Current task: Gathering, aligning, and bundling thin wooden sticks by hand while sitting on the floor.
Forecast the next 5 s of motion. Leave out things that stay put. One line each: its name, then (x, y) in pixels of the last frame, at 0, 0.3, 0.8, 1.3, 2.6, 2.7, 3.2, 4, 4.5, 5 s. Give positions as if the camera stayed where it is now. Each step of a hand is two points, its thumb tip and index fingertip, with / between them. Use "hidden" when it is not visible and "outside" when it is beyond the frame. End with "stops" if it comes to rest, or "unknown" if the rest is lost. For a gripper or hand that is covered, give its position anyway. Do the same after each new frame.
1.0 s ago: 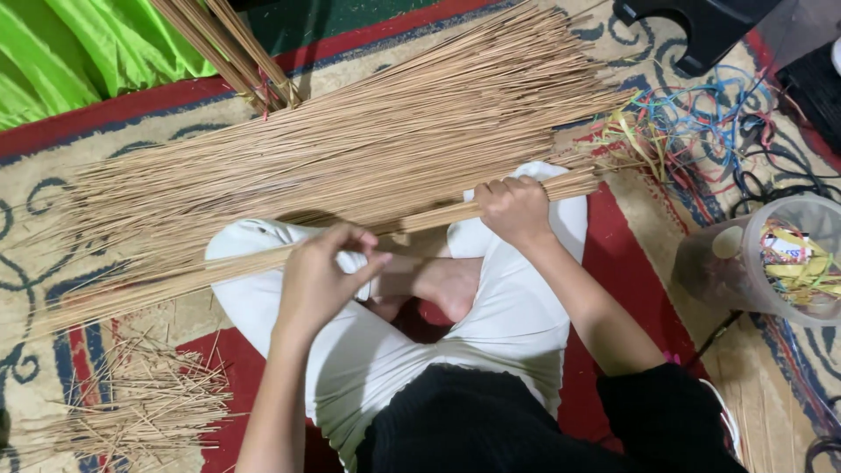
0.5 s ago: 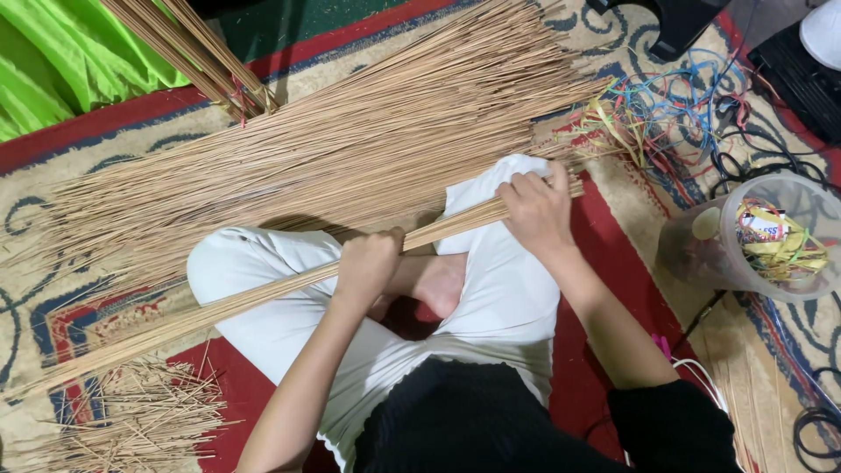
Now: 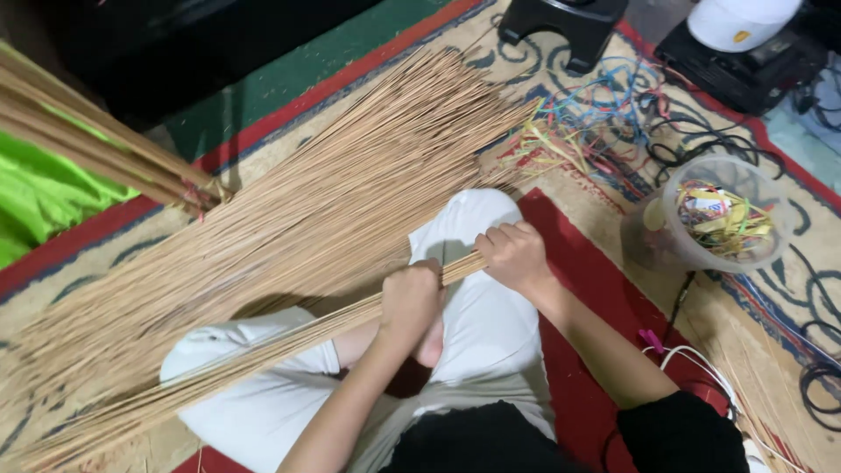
long slim bundle of wooden sticks: (279, 347) (325, 333) (329, 308) (323, 295) (344, 278) (342, 276) (338, 282) (302, 343) (278, 343) (286, 350)
yellow raffia tying strip: hidden hidden hidden hidden (562, 165) (564, 163) (632, 108) (445, 210) (487, 225) (460, 244)
left hand: (437, 287)/(431, 279) (431, 266)/(431, 267) (446, 269)/(419, 268) (452, 244)/(425, 240) (458, 223)/(431, 233) (456, 221)/(430, 233) (454, 222)/(429, 232) (430, 241)/(414, 256) (429, 249)/(403, 260) (431, 269)/(406, 276)
right hand: (482, 241)/(486, 247) (518, 221)/(525, 189) (596, 173)/(587, 161) (625, 151)/(610, 161) (558, 173)/(559, 164) (560, 172)/(561, 166) (646, 121)/(647, 121) (464, 218)/(472, 216) (477, 225)/(484, 235) (478, 216)/(466, 228)

